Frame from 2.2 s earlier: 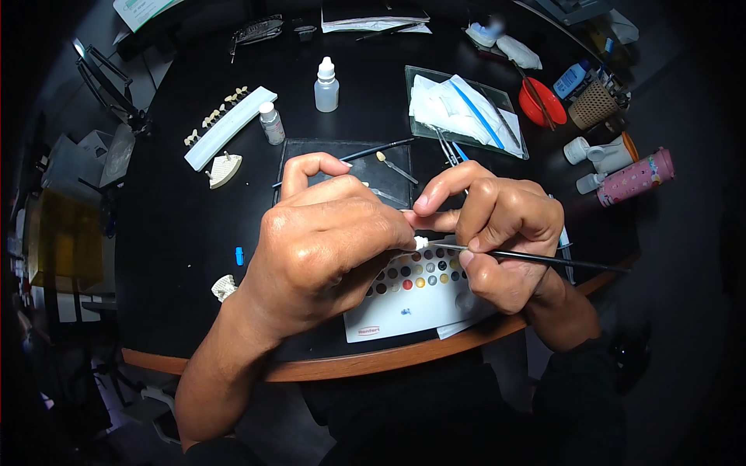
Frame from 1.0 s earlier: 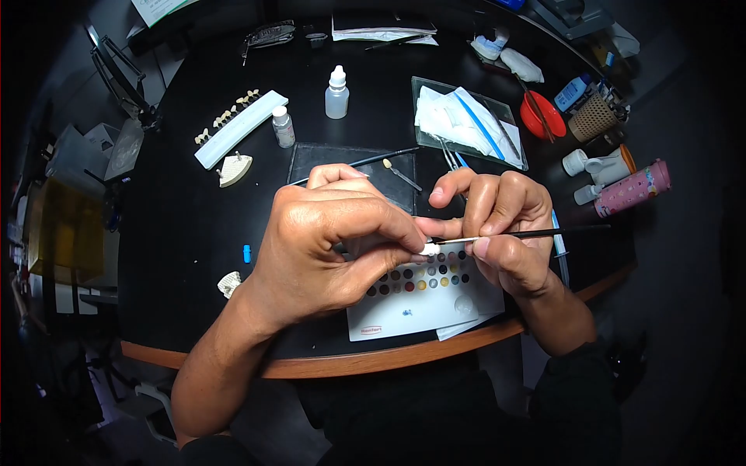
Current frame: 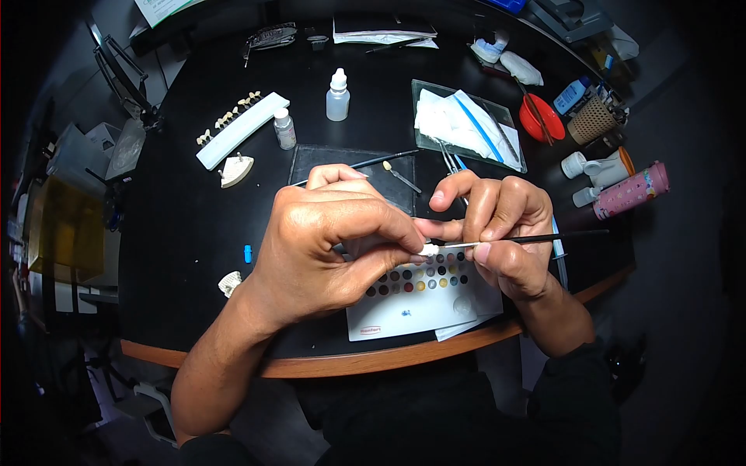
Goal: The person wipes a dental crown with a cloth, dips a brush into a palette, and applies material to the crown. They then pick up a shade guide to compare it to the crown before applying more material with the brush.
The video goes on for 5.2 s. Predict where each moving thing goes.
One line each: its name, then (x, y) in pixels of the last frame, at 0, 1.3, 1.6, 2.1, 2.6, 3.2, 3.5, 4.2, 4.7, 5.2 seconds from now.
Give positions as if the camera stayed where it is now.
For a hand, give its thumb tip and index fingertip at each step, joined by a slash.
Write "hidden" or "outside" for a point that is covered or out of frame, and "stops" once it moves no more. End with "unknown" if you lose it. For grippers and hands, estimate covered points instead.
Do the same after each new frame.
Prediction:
thin black-handled brush: (521, 239) (523, 245) (520, 242) (517, 240) (519, 242) (522, 245) (524, 251) (526, 255) stops
white wiping cloth: (364, 246) (363, 244) (361, 232) (360, 231) (361, 233) (359, 234) (357, 245) (357, 253) hidden hidden
left hand: (406, 251)/(410, 249) (406, 254)/(407, 250) (413, 247)/(406, 237) (410, 245)/(405, 235) (410, 248)/(406, 238) (410, 256)/(407, 249) (400, 261)/(406, 260) (387, 264)/(407, 259) (383, 269)/(407, 262) (382, 269)/(406, 263)
right hand: (477, 244)/(492, 243) (477, 247)/(491, 249) (479, 242)/(496, 243) (472, 242)/(490, 239) (474, 242)/(492, 240) (478, 242)/(493, 244) (476, 250)/(489, 255) (472, 256)/(488, 255) (465, 255)/(484, 254) (466, 254)/(483, 255)

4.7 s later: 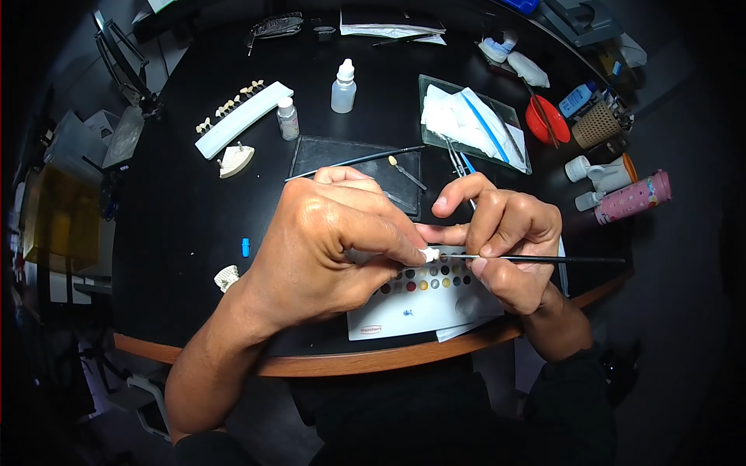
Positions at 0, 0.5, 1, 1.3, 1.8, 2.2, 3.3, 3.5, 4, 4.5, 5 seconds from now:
right hand: (474, 256)/(493, 256) (474, 256)/(492, 257) (476, 254)/(492, 256) (482, 259)/(488, 258) (482, 258)/(486, 257) (477, 270)/(489, 269) (485, 262)/(495, 261) (480, 267)/(494, 265) stops

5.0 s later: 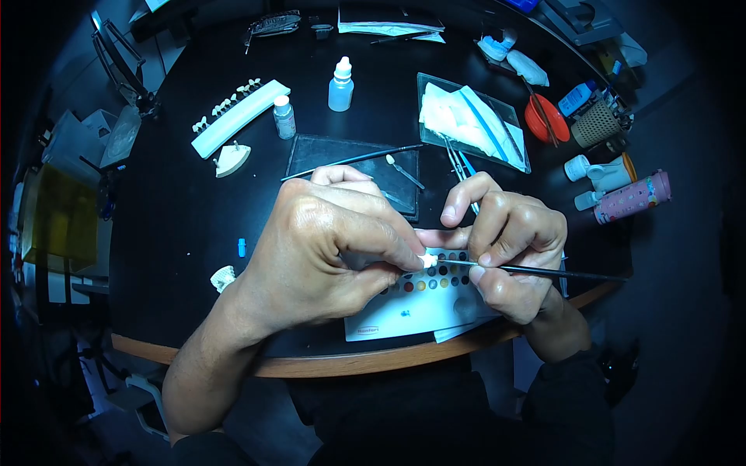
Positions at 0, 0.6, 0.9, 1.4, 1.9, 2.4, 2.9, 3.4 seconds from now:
thin black-handled brush: (532, 270) (527, 256) (529, 260) stops
left hand: (390, 273)/(408, 272) (409, 260)/(406, 255) (413, 263)/(409, 252) (412, 261)/(410, 249) (421, 261)/(412, 247) (422, 263)/(413, 250) (419, 263)/(410, 251) (415, 263)/(413, 252)
right hand: (478, 271)/(492, 269) (487, 250)/(501, 249) (486, 257)/(502, 254) (485, 264)/(497, 262) (486, 264)/(497, 260) (490, 262)/(500, 258) (488, 257)/(503, 258) (487, 256)/(502, 259)

